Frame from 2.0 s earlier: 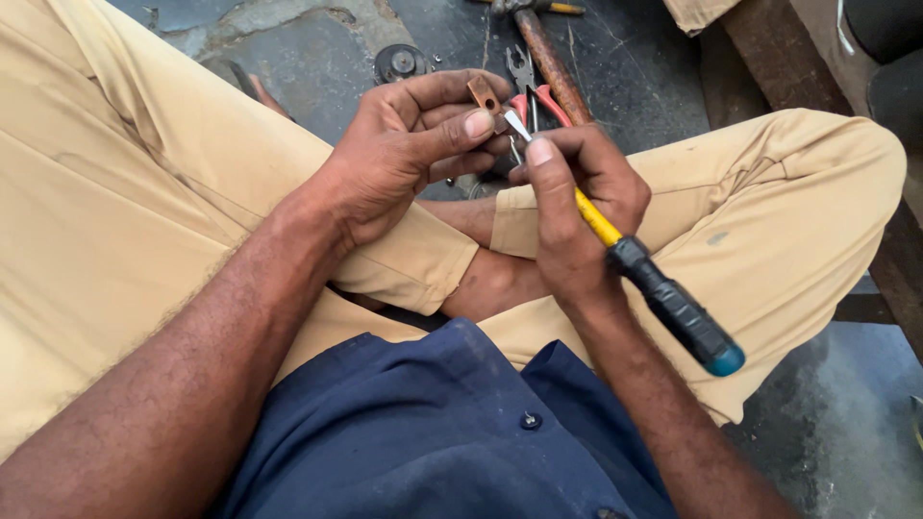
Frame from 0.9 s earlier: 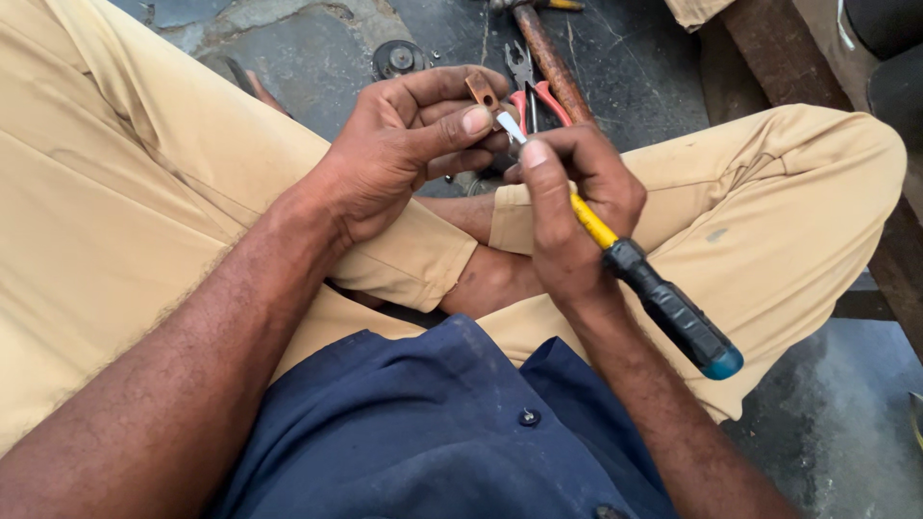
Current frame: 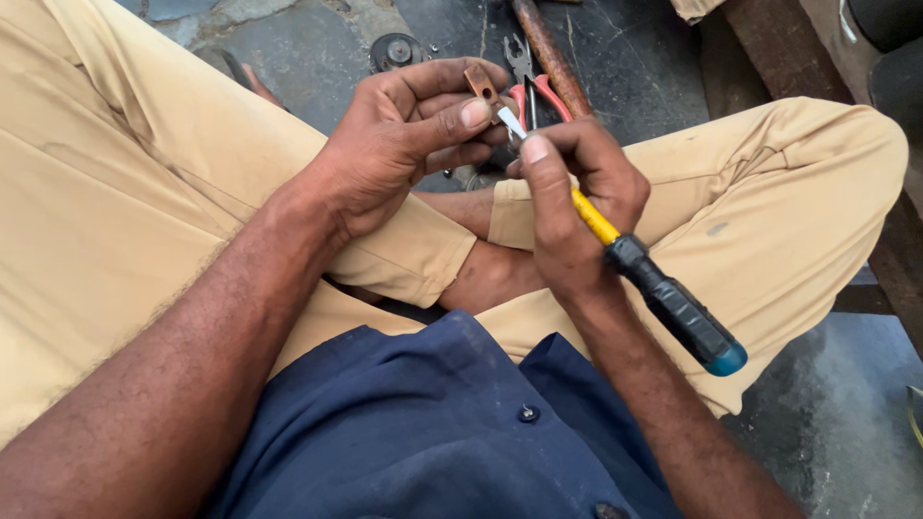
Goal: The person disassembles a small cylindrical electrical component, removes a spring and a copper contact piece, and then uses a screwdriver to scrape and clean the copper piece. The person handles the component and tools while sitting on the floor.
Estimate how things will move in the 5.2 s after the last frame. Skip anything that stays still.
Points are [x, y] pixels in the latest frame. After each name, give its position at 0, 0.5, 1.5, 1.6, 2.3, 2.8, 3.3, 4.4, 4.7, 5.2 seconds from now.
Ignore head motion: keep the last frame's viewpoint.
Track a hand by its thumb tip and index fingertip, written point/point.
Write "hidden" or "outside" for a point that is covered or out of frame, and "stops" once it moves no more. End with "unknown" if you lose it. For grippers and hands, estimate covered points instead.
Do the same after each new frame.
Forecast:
small copper contact piece: [483, 88] [481, 86] [488, 105] [491, 112] [491, 121] [494, 126] [491, 119] hidden hidden hidden
yellow and black flathead screwdriver: [623, 251] [623, 249] [615, 247] [616, 246] [627, 238] [629, 240] [623, 242] [609, 253] [602, 255] [597, 262]
left hand: [484, 111]/[499, 82] [483, 107]/[496, 81] [488, 119]/[503, 102] [494, 126]/[509, 112] [495, 142]/[508, 122] [498, 147]/[513, 128] [493, 136]/[511, 121] [489, 115]/[502, 106] [488, 119]/[503, 109] [488, 127]/[505, 114]
right hand: [541, 138]/[531, 155] [538, 142]/[531, 156] [529, 140]/[529, 154] [528, 140]/[529, 150] [533, 139]/[533, 161] [537, 137]/[533, 157] [533, 136]/[534, 155] [524, 144]/[517, 119] [522, 145]/[513, 121] [518, 153]/[513, 124]

